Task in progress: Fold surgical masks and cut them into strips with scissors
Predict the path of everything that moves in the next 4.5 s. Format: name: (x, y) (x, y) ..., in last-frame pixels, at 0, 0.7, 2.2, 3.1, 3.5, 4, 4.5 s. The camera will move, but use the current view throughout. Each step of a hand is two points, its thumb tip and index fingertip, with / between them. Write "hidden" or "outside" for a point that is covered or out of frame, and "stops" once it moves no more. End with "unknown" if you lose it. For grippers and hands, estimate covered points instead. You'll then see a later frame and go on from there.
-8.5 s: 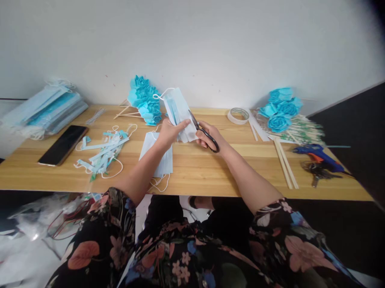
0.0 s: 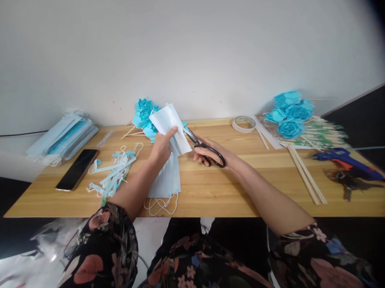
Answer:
light blue surgical mask: (171, 128) (171, 130) (172, 130) (179, 130) stops
left hand: (178, 126)/(175, 125) (177, 125)/(173, 124) (176, 124)/(175, 126) (189, 134)/(185, 130) stops
right hand: (192, 149)/(189, 135) (191, 152)/(190, 135) (192, 146)/(190, 142) stops

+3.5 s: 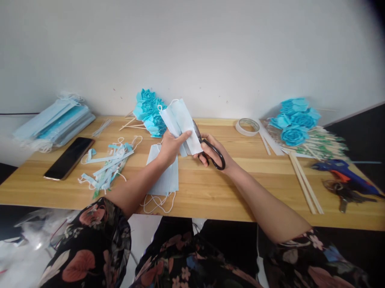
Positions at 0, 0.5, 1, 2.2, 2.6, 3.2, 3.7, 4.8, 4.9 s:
light blue surgical mask: (182, 126) (181, 127) (181, 127) (180, 128) (179, 129) (183, 130) (183, 132) stops
right hand: (201, 143)/(196, 139) (200, 143)/(195, 139) (198, 143)/(194, 138) (195, 145)/(194, 136) (195, 147)/(192, 138) (197, 146)/(194, 137) (196, 147)/(194, 137) (193, 149)/(192, 139) (194, 149)/(192, 139)

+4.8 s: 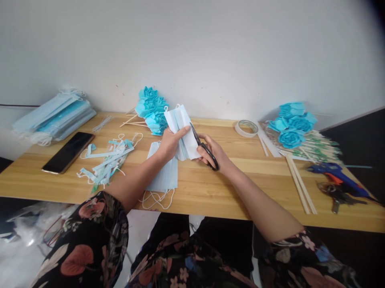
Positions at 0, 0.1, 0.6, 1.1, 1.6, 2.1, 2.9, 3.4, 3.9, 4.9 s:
light blue surgical mask: (182, 132) (183, 132) (185, 134) (186, 135) (186, 135) (185, 137) (187, 140) (187, 140) stops

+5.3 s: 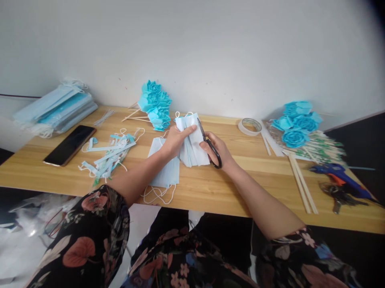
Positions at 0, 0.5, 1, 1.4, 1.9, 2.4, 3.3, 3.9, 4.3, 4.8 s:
right hand: (196, 143)/(198, 139) (196, 142)/(197, 138) (197, 143)/(195, 142) (198, 143)/(197, 145) (197, 144)/(199, 147) (197, 144)/(200, 149) (195, 142)/(198, 145) (200, 142)/(201, 148) stops

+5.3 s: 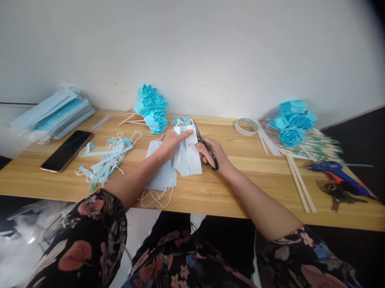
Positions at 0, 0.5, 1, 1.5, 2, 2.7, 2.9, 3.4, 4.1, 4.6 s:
light blue surgical mask: (187, 150) (187, 150) (185, 147) (187, 147) (194, 150) (198, 140) (200, 145) (204, 135) (206, 131) (202, 129)
black-handled scissors: (203, 144) (203, 144) (204, 145) (228, 128) (220, 134) (238, 124) (235, 125) (239, 123) (243, 121) (242, 122)
left hand: (195, 130)/(191, 131) (194, 130)/(191, 131) (189, 126)/(186, 129) (192, 127)/(190, 128) (201, 141)/(199, 137) (195, 133)/(194, 131) (199, 141)/(196, 139) (193, 131)/(185, 132) (196, 132)/(194, 131) (192, 128)/(192, 126)
right hand: (195, 143)/(201, 150) (194, 142)/(200, 151) (199, 144)/(195, 150) (214, 128)/(213, 122) (204, 138)/(207, 128) (225, 119)/(227, 116) (221, 125)/(222, 116) (222, 126)/(226, 116) (227, 122)/(233, 113) (226, 120)/(232, 113)

